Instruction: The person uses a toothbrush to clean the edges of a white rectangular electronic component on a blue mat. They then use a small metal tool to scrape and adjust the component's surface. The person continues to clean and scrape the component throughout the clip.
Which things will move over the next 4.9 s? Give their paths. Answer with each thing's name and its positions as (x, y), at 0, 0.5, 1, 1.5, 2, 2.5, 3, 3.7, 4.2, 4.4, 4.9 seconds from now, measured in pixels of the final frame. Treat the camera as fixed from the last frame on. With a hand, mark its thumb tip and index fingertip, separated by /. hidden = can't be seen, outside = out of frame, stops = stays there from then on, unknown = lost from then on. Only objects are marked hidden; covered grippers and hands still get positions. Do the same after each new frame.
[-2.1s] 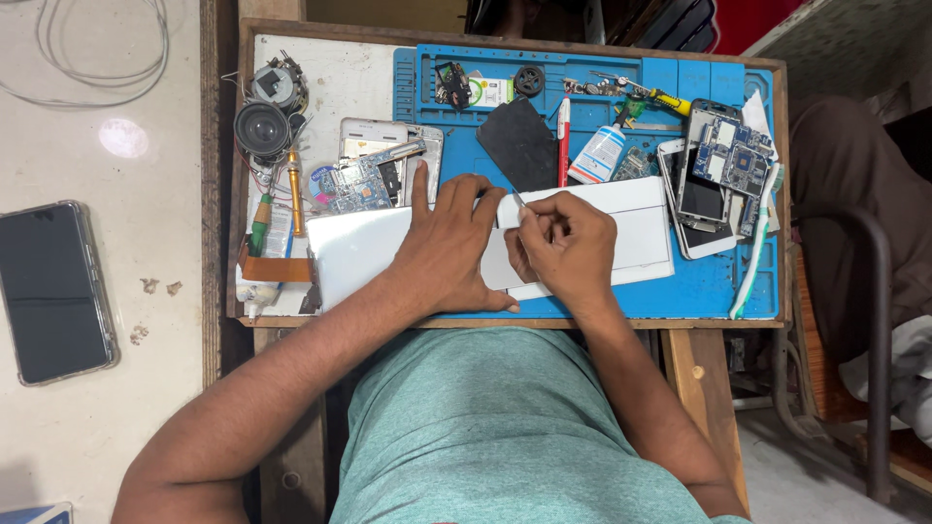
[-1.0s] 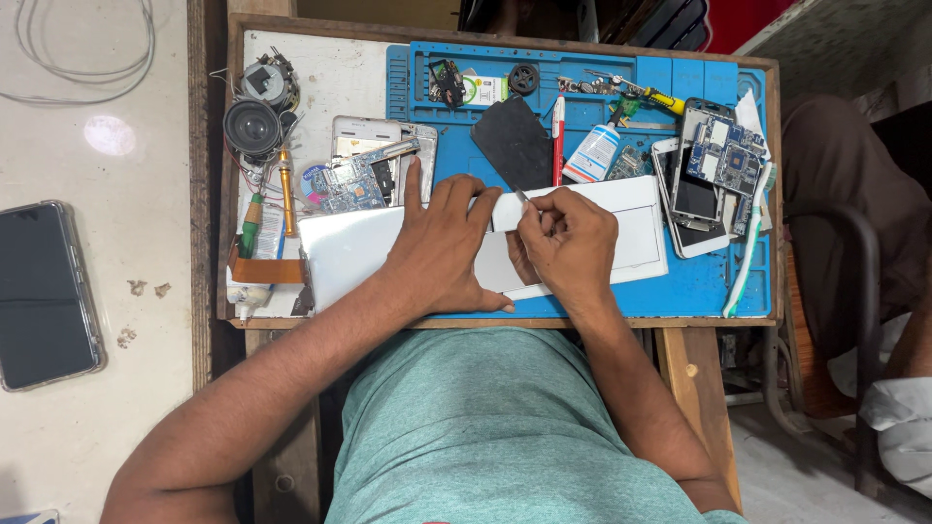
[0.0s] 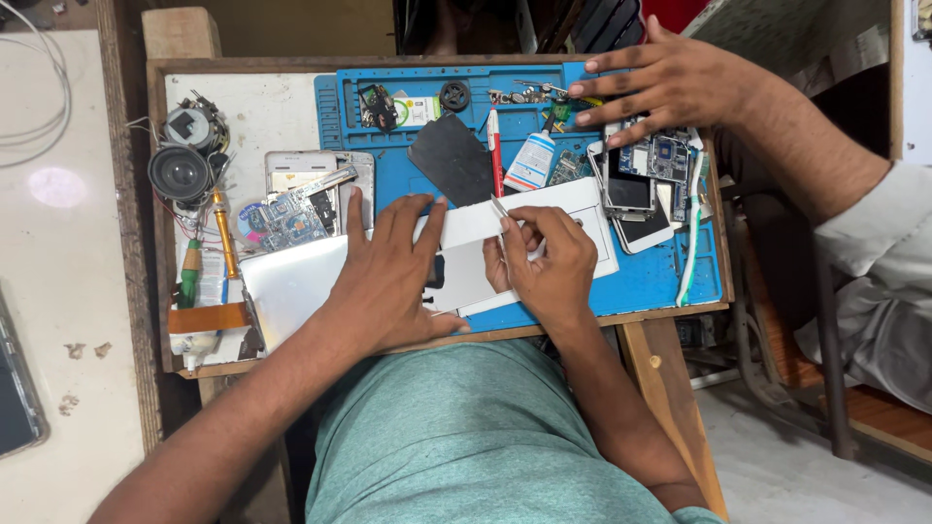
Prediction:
left hand: (461, 330)/(437, 206) (525, 505)/(546, 465) (503, 466)/(505, 440) (465, 413)/(480, 392) (455, 388)/(477, 367) (460, 373)/(477, 351) (477, 346)/(498, 323) (454, 395)/(481, 371) (455, 398)/(473, 376) stops
right hand: (506, 223)/(514, 214) (514, 228)/(520, 222) (501, 209)/(507, 201) (505, 226)/(514, 219) (503, 234)/(510, 230) (538, 221)/(544, 208) (527, 225)/(530, 217) (516, 234)/(522, 226) (505, 235)/(511, 229) stops

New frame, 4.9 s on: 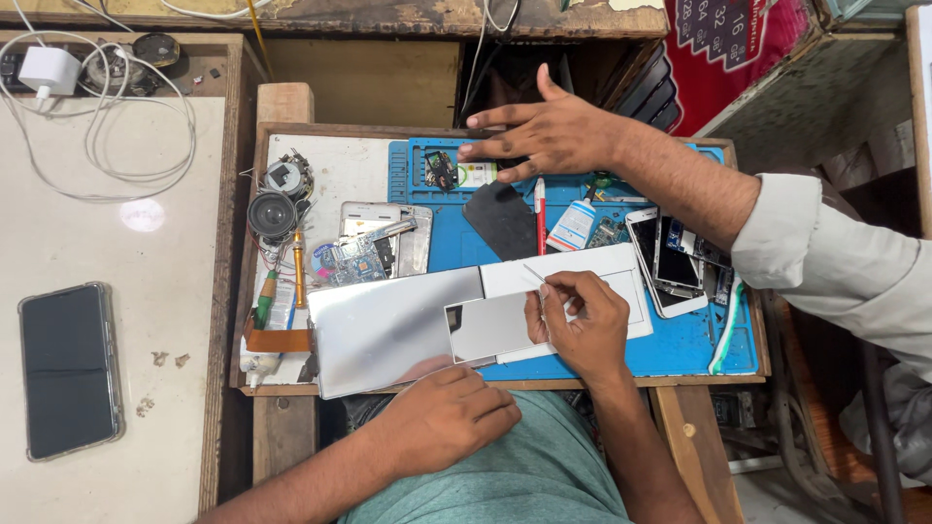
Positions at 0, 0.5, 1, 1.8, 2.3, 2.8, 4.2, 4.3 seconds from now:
left hand: (493, 431)/(508, 411) (493, 430)/(508, 412) (492, 431)/(507, 412) (459, 179)/(475, 156) (245, 160)/(247, 152) (282, 155)/(275, 151) (266, 159)/(257, 153) (262, 148)/(258, 144)

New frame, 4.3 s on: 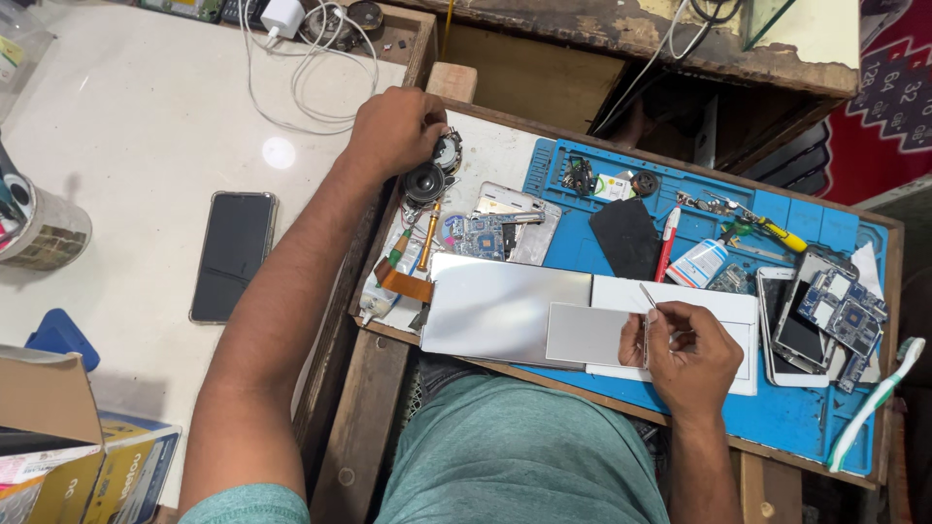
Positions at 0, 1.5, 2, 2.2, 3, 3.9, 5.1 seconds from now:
thin metal scraping tool: (648, 297) (664, 312) hidden hidden hidden (641, 301) (639, 300)
tiny whitish component: hidden hidden (806, 338) (822, 353) (904, 434) hidden hidden
right hand: (654, 312)/(663, 307) (669, 327)/(675, 322) (645, 331)/(657, 319) (638, 333)/(660, 314) (650, 319)/(658, 312) stops

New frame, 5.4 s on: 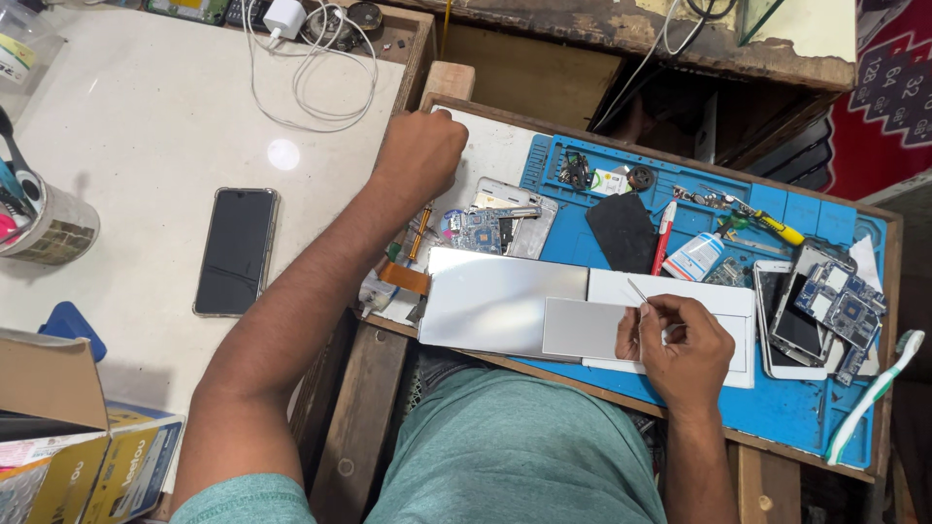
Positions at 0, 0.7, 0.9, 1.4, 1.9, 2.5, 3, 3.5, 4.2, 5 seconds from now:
thin metal scraping tool: (638, 291) (633, 294) (633, 299) hidden hidden hidden hidden (656, 299) (642, 302) (628, 301)
tiny part with thin wires: hidden (529, 138) (656, 155) (926, 273) (887, 264) (894, 292) hidden hidden hidden hidden
left hand: (441, 157)/(444, 154) (524, 126)/(519, 133) (651, 145)/(642, 154) (931, 266)/(905, 270) (893, 262)/(868, 264) (898, 284)/(879, 288) (914, 286)/(909, 273) (656, 251)/(662, 231) (737, 246)/(743, 246) (747, 255)/(745, 261)
right hand: (646, 307)/(654, 301) (643, 311)/(648, 303) (645, 315)/(651, 306) (645, 315)/(662, 311) (648, 319)/(664, 309) (639, 329)/(654, 324) (645, 316)/(660, 312) (661, 311)/(667, 308) (646, 313)/(653, 309) (634, 323)/(645, 317)

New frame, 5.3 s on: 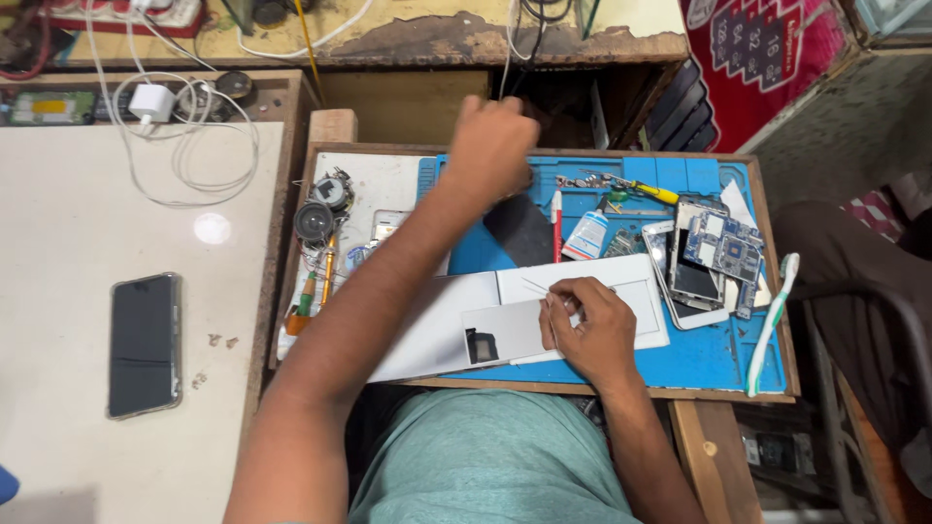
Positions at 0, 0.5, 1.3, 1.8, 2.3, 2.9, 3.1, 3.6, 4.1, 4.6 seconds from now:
thin metal scraping tool: (539, 287) (533, 285) (525, 282) (511, 296) (514, 291) (509, 291) (515, 289) (509, 299) (510, 294) (529, 288)
left hand: (516, 168)/(525, 158) (480, 161)/(481, 163) (501, 280)/(504, 249) (497, 305)/(494, 290) (492, 300)/(495, 293) (493, 300)/(495, 289) (495, 300)/(499, 286) (501, 315)/(494, 294) (493, 303)/(491, 294) (510, 295)/(511, 284)
right hand: (552, 299)/(556, 292) (545, 296)/(550, 287) (538, 292)/(545, 285) (529, 296)/(538, 288) (526, 290)/(530, 274) (524, 291)/(526, 283) (528, 290)/(530, 281) (524, 299)/(528, 289) (524, 296)/(527, 287) (536, 295)/(539, 286)

